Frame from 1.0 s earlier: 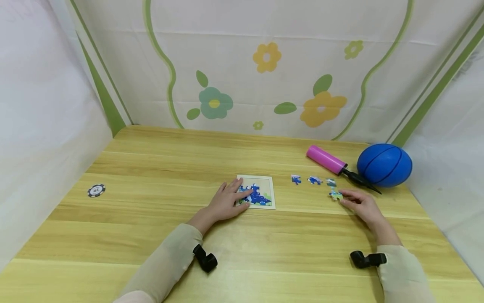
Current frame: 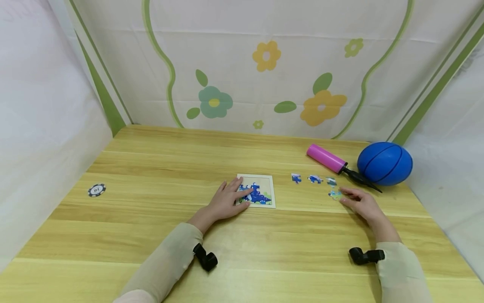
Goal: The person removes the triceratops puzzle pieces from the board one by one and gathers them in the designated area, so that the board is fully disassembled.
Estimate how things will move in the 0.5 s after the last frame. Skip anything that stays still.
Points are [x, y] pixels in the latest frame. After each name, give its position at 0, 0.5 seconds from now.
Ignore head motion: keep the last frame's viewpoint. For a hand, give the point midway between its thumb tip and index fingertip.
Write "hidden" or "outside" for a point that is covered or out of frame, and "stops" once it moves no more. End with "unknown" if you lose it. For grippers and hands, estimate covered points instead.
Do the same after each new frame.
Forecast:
right hand: [343, 193] [336, 183]

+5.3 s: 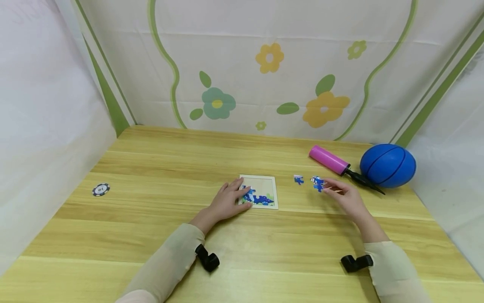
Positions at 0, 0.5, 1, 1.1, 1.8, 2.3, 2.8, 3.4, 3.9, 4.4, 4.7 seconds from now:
dark blue puzzle piece: [318, 184] [327, 191] [322, 193] stops
right hand: [325, 185] [332, 192] [328, 193] [328, 193] [328, 191] [316, 180] [277, 177] [257, 187] [251, 191] stops

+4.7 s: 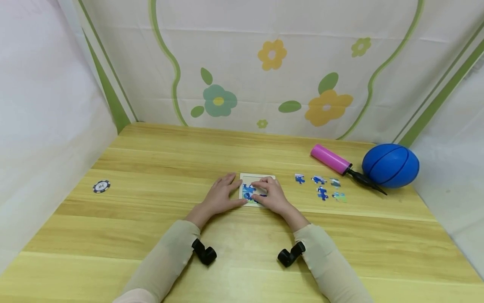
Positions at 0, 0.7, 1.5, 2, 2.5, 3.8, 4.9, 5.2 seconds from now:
light blue and white puzzle piece: [249, 189] [250, 187] [266, 184] [301, 182] [308, 186] [303, 191] stops
right hand: [251, 191] [251, 190] [268, 185] [304, 184] [312, 187] [308, 192] [285, 190] [272, 201]

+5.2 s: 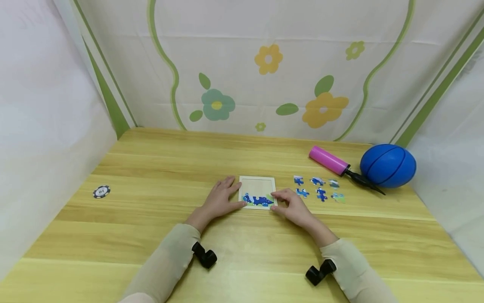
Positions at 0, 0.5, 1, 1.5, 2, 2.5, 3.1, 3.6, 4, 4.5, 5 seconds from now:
blue and green corner puzzle piece: [268, 201] [268, 201] [268, 201] [269, 200] [269, 200] [277, 197] [319, 198] [347, 204] [347, 210] stops
right hand: [271, 202] [270, 204] [270, 204] [270, 204] [270, 203] [279, 199] [323, 197] [353, 206] [353, 212] stops

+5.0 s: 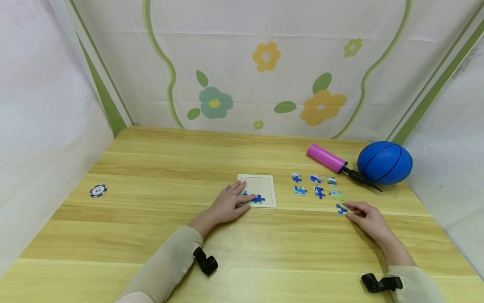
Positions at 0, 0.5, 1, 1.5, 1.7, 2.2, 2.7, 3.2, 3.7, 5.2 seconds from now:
blue edge puzzle piece: [258, 199] [258, 199] [258, 199] [258, 199] [258, 199] [257, 199] [257, 199] [257, 198] [257, 198] [295, 193]
right hand: [348, 209] [343, 197] [297, 186] [263, 196] [259, 198] [257, 200] [258, 201] [258, 202] [258, 201] [299, 193]

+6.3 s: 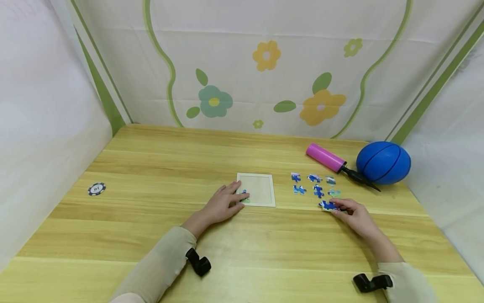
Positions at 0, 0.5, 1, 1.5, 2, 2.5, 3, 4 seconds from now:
right hand: [333, 207] [330, 207] [330, 206] [318, 186] [284, 176] [261, 187] [253, 198] [249, 198]

